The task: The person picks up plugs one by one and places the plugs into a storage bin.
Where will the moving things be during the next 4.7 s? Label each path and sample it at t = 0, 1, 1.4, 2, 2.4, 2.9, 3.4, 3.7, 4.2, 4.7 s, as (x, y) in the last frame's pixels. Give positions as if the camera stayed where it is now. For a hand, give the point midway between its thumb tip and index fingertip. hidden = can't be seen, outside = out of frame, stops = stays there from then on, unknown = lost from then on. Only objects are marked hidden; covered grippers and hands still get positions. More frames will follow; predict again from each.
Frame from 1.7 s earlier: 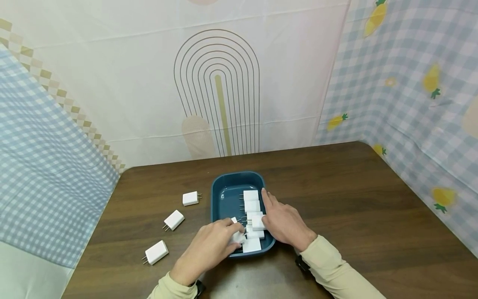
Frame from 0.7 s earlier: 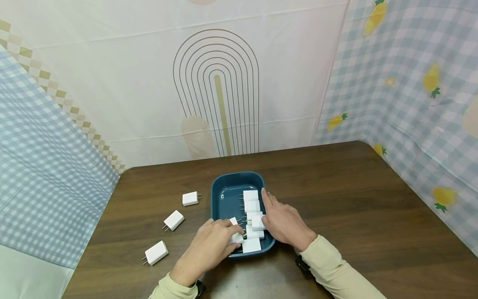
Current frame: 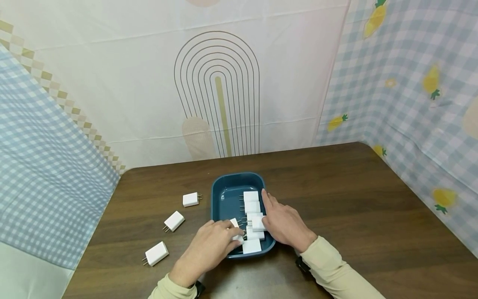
left hand: (244, 238) (243, 238) (242, 237) (244, 233) (246, 233) (244, 230) (246, 232) (248, 234) (245, 230) (228, 216)
right hand: (266, 202) (266, 202) (265, 203) (266, 202) (265, 203) (266, 205) (258, 210) stops

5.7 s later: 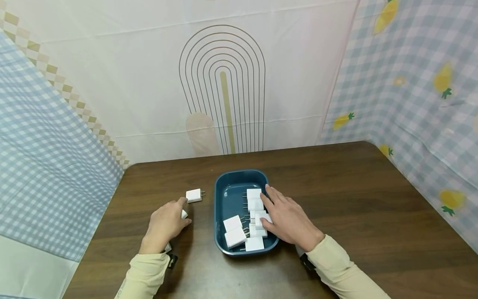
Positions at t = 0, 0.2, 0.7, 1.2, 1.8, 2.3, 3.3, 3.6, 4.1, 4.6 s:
white plug: (183, 214) (183, 215) (185, 215) (192, 209) (202, 204) (214, 206) (230, 216) (229, 212) stops
left hand: (190, 212) (188, 215) (189, 215) (198, 209) (209, 203) (217, 207) (230, 220) (229, 216) (230, 211) (233, 209)

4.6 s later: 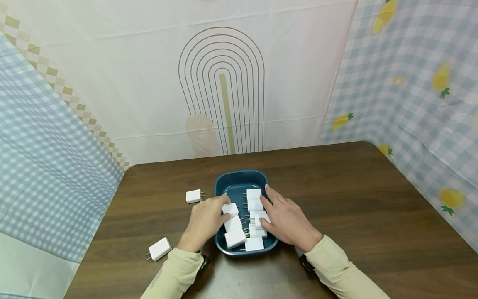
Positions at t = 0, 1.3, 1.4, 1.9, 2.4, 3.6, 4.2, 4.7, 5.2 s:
white plug: (193, 196) (193, 196) (193, 196) (193, 196) hidden (197, 196) (198, 192) (207, 186) (222, 187)
left hand: (233, 209) (230, 211) (230, 211) (225, 192) (207, 188) (200, 197) (201, 192) (211, 185) (227, 187)

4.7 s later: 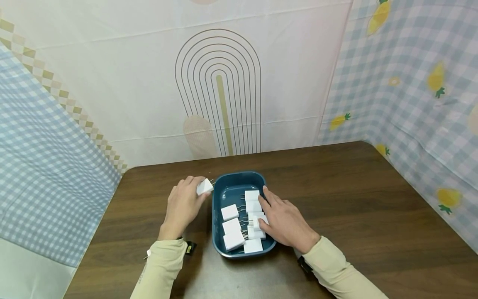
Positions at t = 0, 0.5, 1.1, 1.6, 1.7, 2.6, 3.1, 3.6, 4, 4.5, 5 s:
white plug: (205, 188) (220, 189) (225, 195) (229, 200) stops
white plug: (149, 252) (149, 252) (149, 252) (149, 252) (149, 252) (149, 252) (149, 252) (149, 252) (149, 252) (160, 254) (164, 252)
left hand: (209, 187) (225, 189) (230, 194) (230, 200) (231, 200) (226, 202) (199, 211) (182, 227) (174, 236) (170, 247) (171, 247)

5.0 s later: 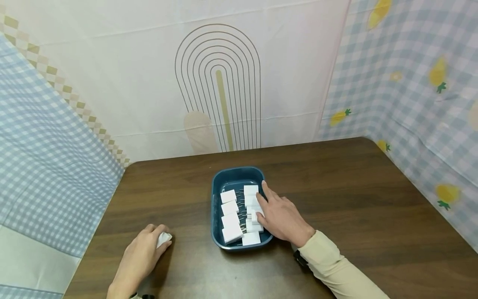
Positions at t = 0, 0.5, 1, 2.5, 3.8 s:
white plug: (164, 239) (172, 230) (187, 218) (229, 193) hidden
left hand: (173, 239) (179, 229) (192, 218) (226, 197) unknown

